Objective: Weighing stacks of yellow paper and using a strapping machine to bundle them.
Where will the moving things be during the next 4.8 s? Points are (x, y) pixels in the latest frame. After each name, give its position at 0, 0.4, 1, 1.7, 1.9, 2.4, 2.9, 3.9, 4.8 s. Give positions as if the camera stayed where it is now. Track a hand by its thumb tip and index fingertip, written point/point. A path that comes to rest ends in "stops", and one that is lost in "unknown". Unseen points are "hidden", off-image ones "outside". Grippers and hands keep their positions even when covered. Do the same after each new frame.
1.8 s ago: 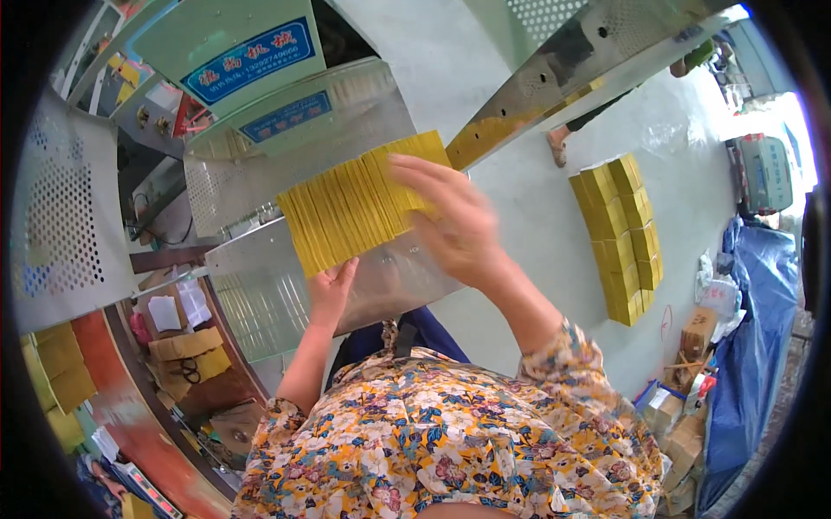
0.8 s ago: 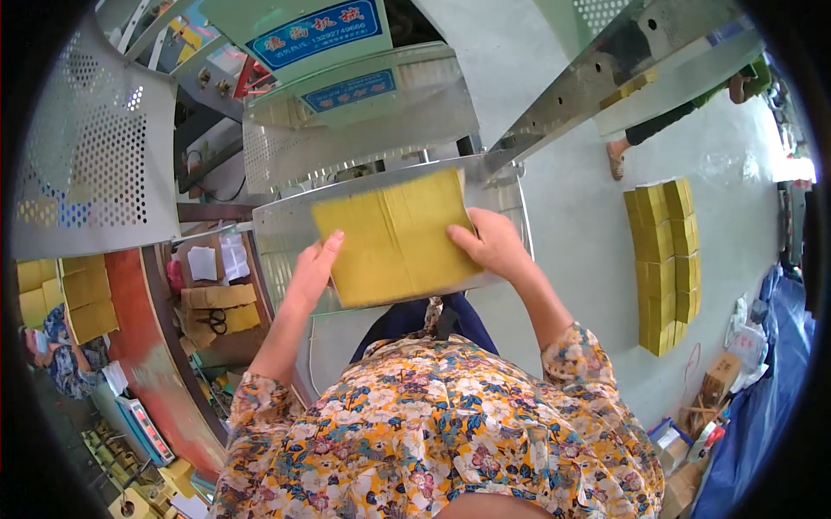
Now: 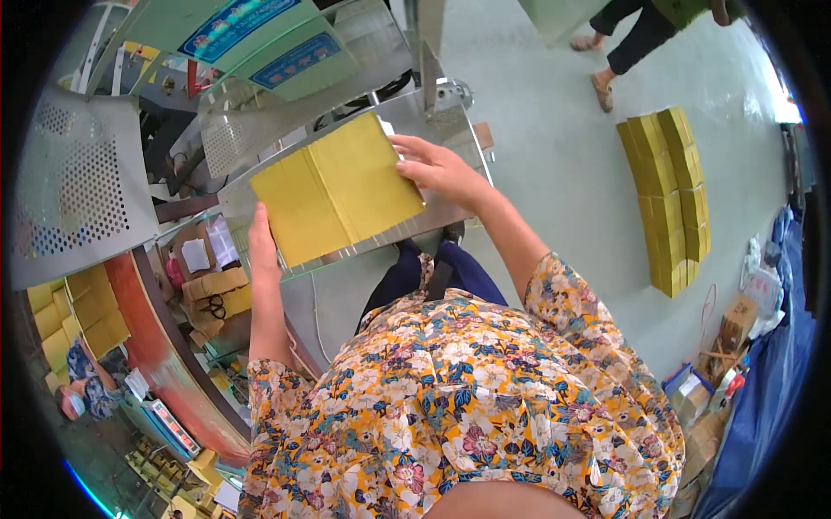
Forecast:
stack of yellow paper: (338, 189) (324, 191) (317, 189) (361, 112) (355, 112) (340, 119) (361, 102) (362, 156) (346, 123)
left hand: (260, 207)/(283, 205) (247, 204)/(270, 199) (242, 212)/(265, 198) (287, 138)/(310, 120) (280, 136)/(300, 117) (277, 145)/(296, 124) (290, 125)/(309, 112) (309, 191)/(317, 171) (272, 129)/(300, 122)
right hand: (399, 170)/(393, 147) (384, 172)/(367, 144) (368, 154)/(370, 135) (429, 64)/(410, 59) (428, 68)/(410, 64) (407, 72)/(390, 69) (435, 70)/(421, 66) (425, 124)/(415, 122) (399, 108)/(398, 103)

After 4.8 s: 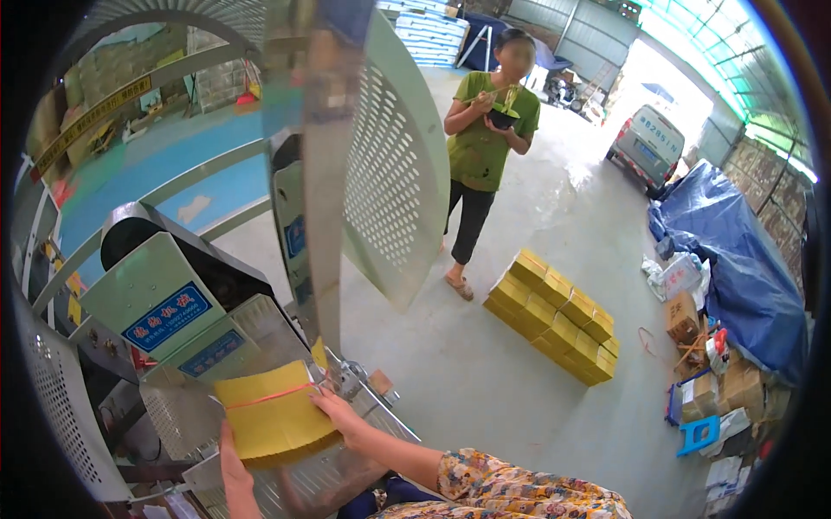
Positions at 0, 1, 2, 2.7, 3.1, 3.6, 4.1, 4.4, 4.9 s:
stack of yellow paper: (277, 414) (276, 390) (273, 356) (239, 383) (292, 458) (294, 451) (299, 449) (300, 460) (300, 453)
left hand: (221, 423)/(238, 415) (234, 392)/(235, 370) (235, 340)/(244, 328) (203, 396)/(204, 372) (219, 458)/(213, 432) (255, 484)/(243, 460) (271, 483)/(259, 463) (277, 479)/(269, 462) (271, 481)/(269, 468)
right hand: (312, 396)/(308, 389) (325, 392)/(316, 387) (304, 365)/(301, 360) (284, 387)/(296, 358) (331, 445)/(325, 426) (327, 423)/(316, 411) (334, 412)/(320, 409) (336, 425)/(324, 420) (334, 422)/(331, 415)

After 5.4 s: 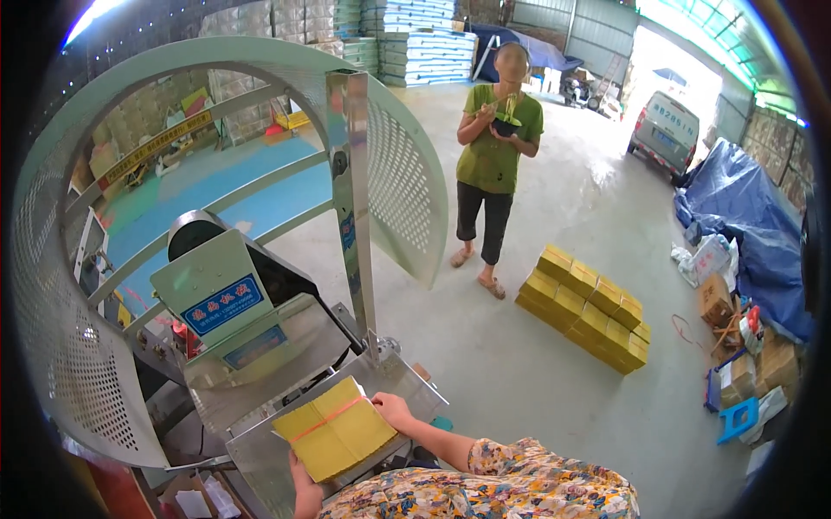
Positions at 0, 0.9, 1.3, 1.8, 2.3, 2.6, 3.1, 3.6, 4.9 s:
stack of yellow paper: (334, 428) (336, 432) (330, 431) (334, 433) (334, 430) (334, 435) (337, 441) (334, 443) (645, 378)
left hand: (303, 447)/(303, 440) (293, 458)/(295, 452) (299, 462)/(294, 453) (305, 458)/(300, 454) (293, 453)/(299, 446) (287, 449)/(302, 443) (287, 447)/(301, 444) (292, 449)/(310, 446) (614, 364)/(616, 372)
right hand: (370, 403)/(372, 402) (380, 406)/(375, 401) (384, 412)/(374, 399) (377, 398)/(374, 398) (381, 402)/(381, 406) (375, 409)/(376, 410) (370, 419)/(370, 420) (367, 423)/(366, 422) (655, 392)/(647, 392)

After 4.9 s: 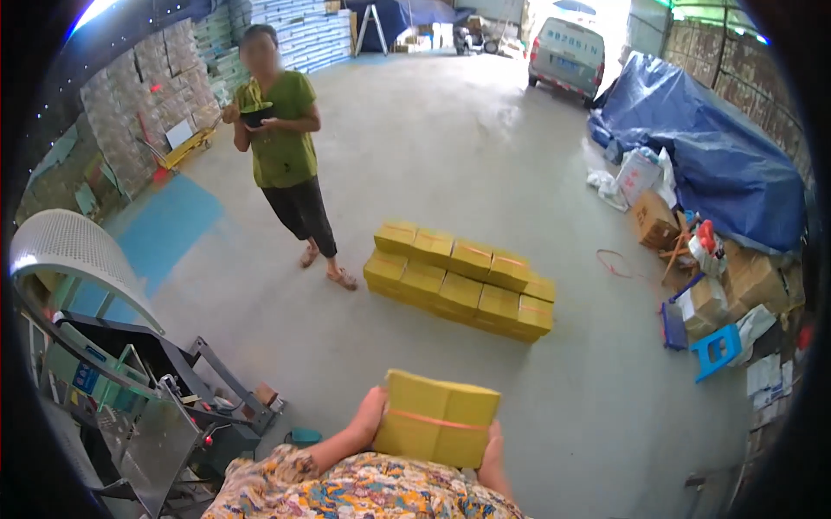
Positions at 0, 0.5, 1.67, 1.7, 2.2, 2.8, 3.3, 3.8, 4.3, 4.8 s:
stack of yellow paper: (436, 419) (549, 347) (565, 273) (563, 273) (553, 278) (553, 279) (553, 279) hidden hidden hidden
left hand: (392, 395)/(407, 402) (496, 337)/(500, 339) (544, 260)/(542, 272) (542, 260)/(540, 273) (544, 282)/(531, 279) (505, 362)/(495, 370) (514, 421)/(507, 426) (585, 474)/(582, 473) outside outside
right hand: (489, 425)/(479, 422) (577, 348)/(565, 345) (578, 289)/(570, 294) (575, 289)/(568, 293) (564, 298)/(558, 302) unknown

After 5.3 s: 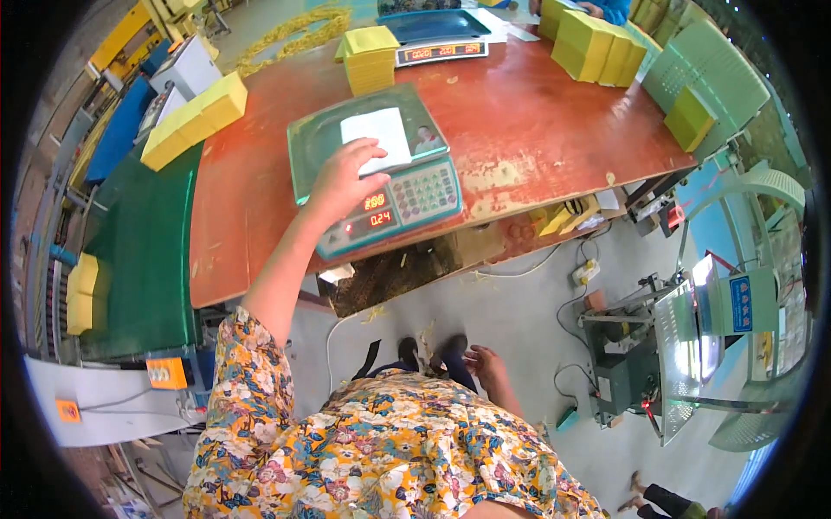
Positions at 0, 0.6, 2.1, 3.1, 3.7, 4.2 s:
white paper sheet: hidden hidden (384, 154) (387, 140) (391, 136) (393, 137)
white paper sheet: (377, 139) (379, 135) (363, 120) stops
left hand: (382, 181)/(382, 158) (389, 171)/(389, 143) (380, 122)/(379, 140) (380, 134)/(382, 141) stops
right hand: (478, 348)/(471, 348) (490, 295)/(480, 294) (389, 135)/(388, 141) (403, 137)/(400, 136) (390, 137)/(398, 148) (394, 138)/(399, 149)

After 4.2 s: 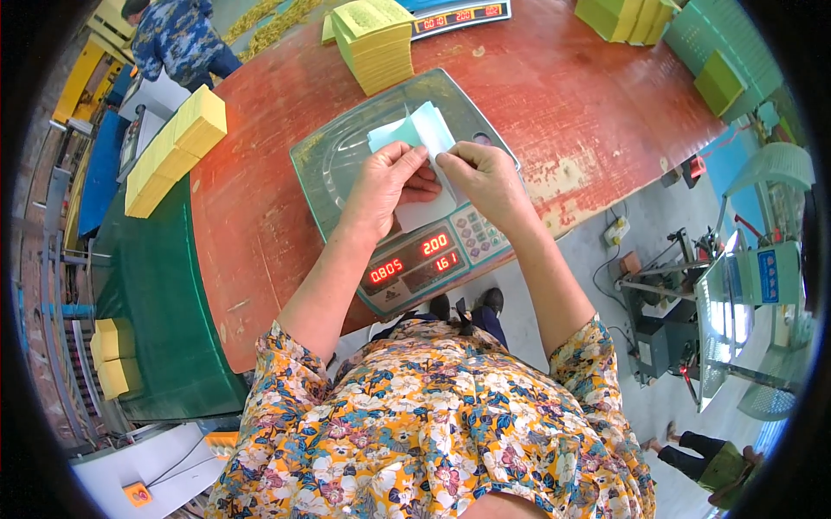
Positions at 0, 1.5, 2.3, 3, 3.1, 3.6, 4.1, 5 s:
stack of yellow paper with white cover sheet: (718, 83) (718, 83) (718, 83) (718, 83) (718, 83) (718, 93) (721, 92) (675, 128)
white paper sheet: (439, 156) (615, 210) (567, 215) (716, 147) (720, 138) (717, 121) (724, 132) (710, 205)
white paper sheet: (396, 140) (616, 162) (314, 226) hidden hidden hidden hidden hidden
left hand: (423, 149)/(426, 164) (595, 170)/(600, 160) (288, 225)/(279, 223) (714, 25)/(712, 21) (734, 38)/(730, 30) (746, 77)/(737, 71) (749, 79)/(742, 74) (733, 119)/(728, 96)
right hand: (443, 160)/(447, 169) (631, 201)/(612, 178) (597, 204)/(588, 202) (722, 147)/(723, 145) (728, 142)/(726, 139) (726, 132)/(726, 127) (733, 140)/(732, 135) (705, 185)/(704, 192)

